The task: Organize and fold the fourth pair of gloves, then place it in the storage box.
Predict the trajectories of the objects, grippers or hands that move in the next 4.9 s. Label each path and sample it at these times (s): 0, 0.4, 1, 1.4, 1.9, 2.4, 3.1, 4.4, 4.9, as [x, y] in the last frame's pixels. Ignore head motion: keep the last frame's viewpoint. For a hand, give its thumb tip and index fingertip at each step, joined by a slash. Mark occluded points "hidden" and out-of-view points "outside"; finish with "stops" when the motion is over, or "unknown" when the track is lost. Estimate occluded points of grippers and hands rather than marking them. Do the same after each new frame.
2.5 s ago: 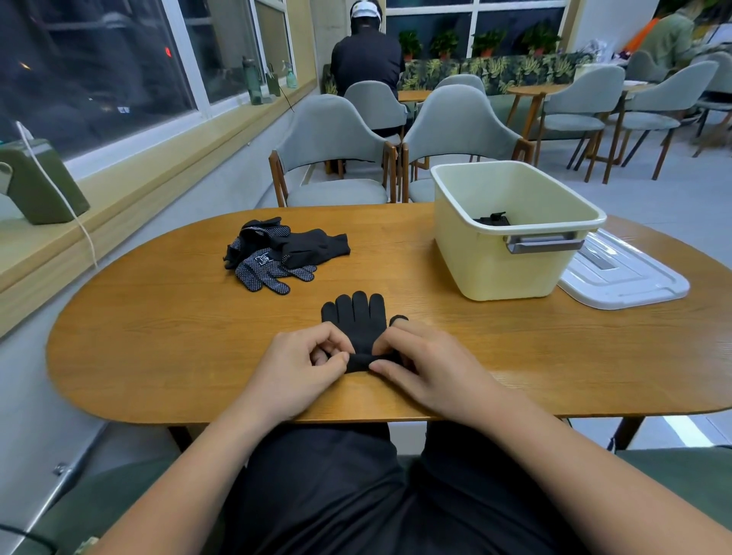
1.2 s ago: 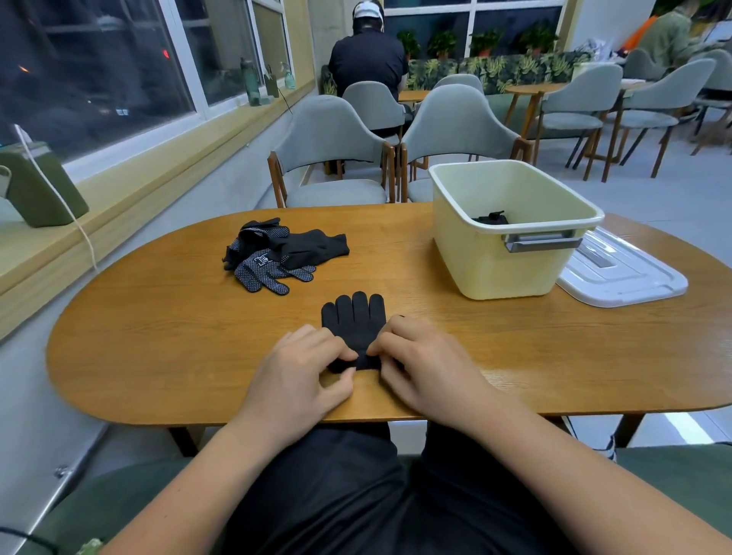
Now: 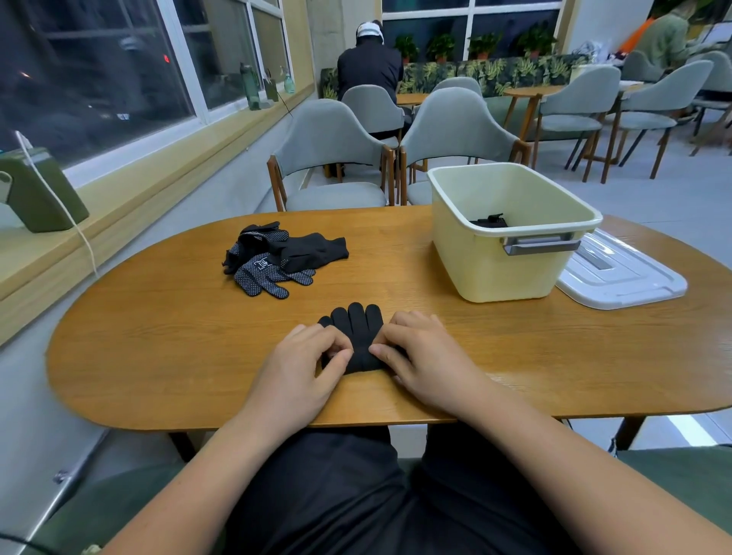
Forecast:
pair of black gloves: [356, 339] [356, 337] [354, 332] [353, 328] [356, 320] [351, 315] [352, 314] [349, 300] [347, 296]
left hand: [346, 352]/[349, 359] [345, 340]/[344, 348] [354, 354]/[349, 347] [349, 338]/[349, 337] [342, 341]/[348, 330] [342, 360]/[341, 325] [342, 318]/[342, 288] [337, 309]/[337, 285] [340, 308]/[338, 286]
right hand: [373, 345]/[378, 351] [370, 335]/[385, 342] [374, 327]/[384, 332] [381, 360]/[369, 343] [379, 356]/[369, 343] [358, 333]/[358, 303] [349, 321]/[356, 281] [366, 307]/[359, 283] [361, 302]/[359, 284]

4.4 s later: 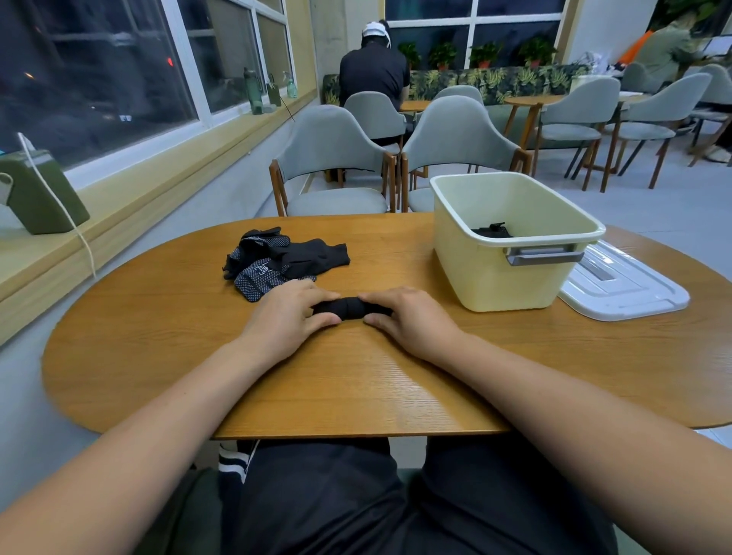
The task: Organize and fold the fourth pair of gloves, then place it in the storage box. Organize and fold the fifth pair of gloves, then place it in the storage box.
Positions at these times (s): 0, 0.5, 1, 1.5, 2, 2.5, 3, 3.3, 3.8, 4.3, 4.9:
pair of black gloves: [351, 308] [349, 304] [361, 254] [451, 181] [501, 187] [505, 226] [505, 249] [506, 256] [513, 251] [496, 232] [496, 232]
left hand: [338, 316]/[338, 291] [341, 316]/[339, 293] [350, 263]/[353, 239] [439, 194]/[434, 175] [492, 201]/[484, 184] [492, 250]/[476, 232] [488, 272]/[479, 258] [497, 277]/[468, 255] [505, 262]/[471, 250] [458, 191]/[439, 189] [332, 242]/[325, 242]
right hand: [368, 315]/[360, 290] [363, 310]/[361, 291] [378, 256]/[375, 242] [466, 187]/[457, 169] [514, 194]/[506, 186] [517, 237]/[518, 227] [522, 249]/[526, 243] [512, 214]/[526, 219] [522, 192]/[536, 199] [486, 191]/[499, 193] [394, 264]/[388, 247]

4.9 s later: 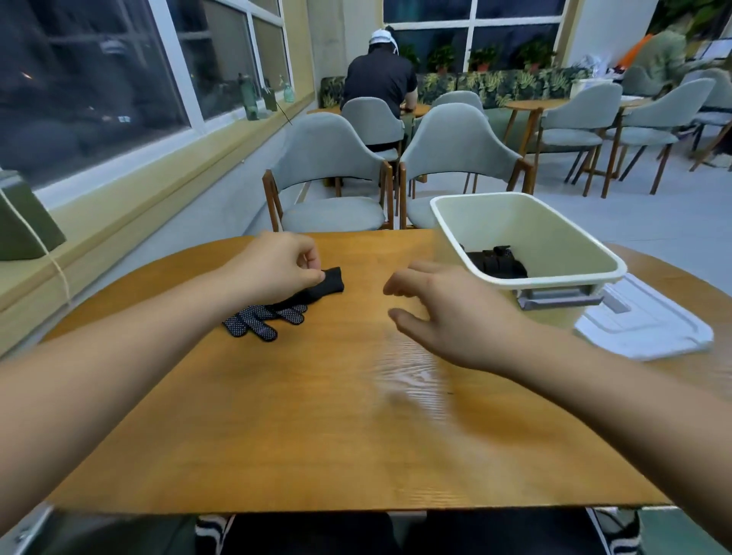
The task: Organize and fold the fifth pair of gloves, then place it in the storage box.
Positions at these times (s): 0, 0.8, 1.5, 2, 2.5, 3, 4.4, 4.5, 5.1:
black dotted glove: [320, 285] [320, 285] [327, 287] [299, 263] [317, 237] [384, 319] [371, 403] [367, 410] [367, 410]
left hand: [323, 275]/[315, 276] [323, 272]/[319, 270] [321, 274]/[330, 277] [304, 226]/[312, 226] [299, 193]/[306, 190] [366, 282]/[373, 277] [375, 431]/[352, 437] [372, 422]/[358, 423] [287, 264]/[298, 265]
right hand: [389, 307]/[383, 286] [376, 357]/[377, 344] [378, 354]/[378, 346] [382, 356]/[382, 350] [380, 349]/[377, 342] [423, 286]/[351, 343] [426, 262]/[380, 288] [435, 263]/[392, 283] [431, 266]/[391, 289]

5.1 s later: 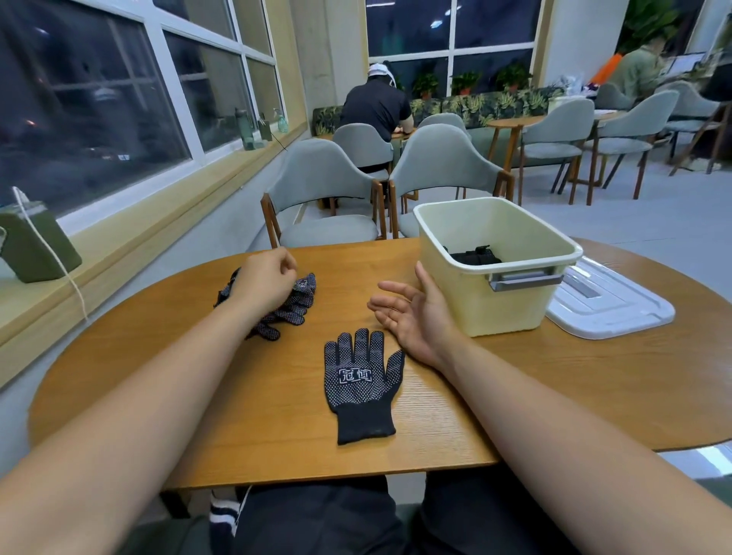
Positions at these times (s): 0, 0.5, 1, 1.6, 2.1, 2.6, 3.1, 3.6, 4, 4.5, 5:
black dotted glove: [301, 289] [298, 286] [300, 260] [334, 276] [346, 274] [357, 261] [367, 265] [362, 293] [339, 273] [350, 294] [368, 327]
left hand: [287, 271]/[297, 271] [283, 287]/[271, 288] [277, 229]/[290, 227] [345, 231]/[347, 223] [339, 230]/[350, 215] [325, 224]/[339, 207] [320, 251]/[327, 240] [359, 289]/[375, 234] [339, 242]/[348, 235] [352, 270]/[359, 270] [355, 364]/[367, 355]
right hand: [416, 263]/[382, 288] [416, 264]/[381, 289] [414, 263]/[379, 289] [408, 264]/[374, 292] [377, 268]/[353, 281] [373, 281]/[366, 279] [364, 242]/[362, 239] [361, 266]/[356, 228] [364, 212]/[379, 227] [388, 257]/[330, 320] [378, 266]/[342, 318]

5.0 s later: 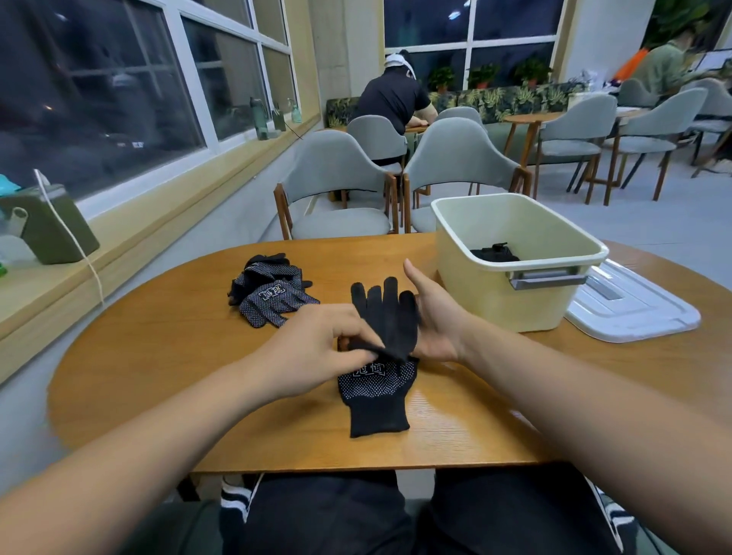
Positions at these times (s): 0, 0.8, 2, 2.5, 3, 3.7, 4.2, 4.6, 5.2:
black dotted glove: [387, 320] [376, 364] [379, 371] [381, 369] [383, 374] stops
left hand: [371, 358]/[384, 349] [379, 429]/[387, 411] [389, 438]/[391, 417] [396, 430]/[405, 413] [395, 399]/[400, 396] [387, 321]/[384, 317] [394, 319]/[386, 316] [401, 324]/[392, 318] [373, 325]/[370, 320]
right hand: [396, 260]/[357, 310] [398, 270]/[363, 320] [421, 340]/[414, 324] [420, 340]/[415, 327] [405, 379]/[410, 325] [413, 366]/[413, 330] stops

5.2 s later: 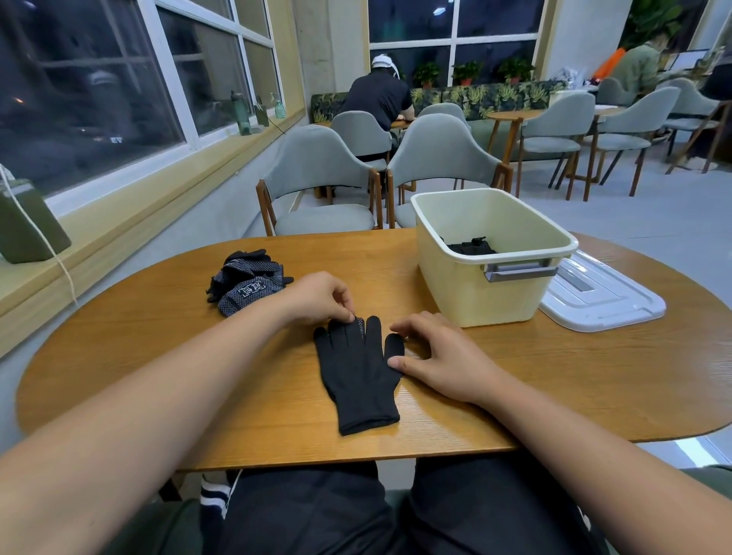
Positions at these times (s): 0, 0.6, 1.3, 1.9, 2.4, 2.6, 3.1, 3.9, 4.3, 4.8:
left hand: [353, 319]/[350, 315] [356, 306]/[346, 308] [347, 318]/[345, 318] [324, 325]/[321, 327] [332, 327]/[328, 318] [333, 342]/[329, 338] [352, 431]/[346, 405] [326, 337]/[329, 335] [346, 316]/[342, 317] [338, 306]/[334, 308]
right hand: [390, 358]/[391, 325] [392, 357]/[393, 327] [391, 357]/[392, 326] [391, 355]/[391, 326] [391, 358]/[391, 327] [394, 350]/[392, 329] [365, 419]/[367, 394] [370, 418]/[371, 401] stops

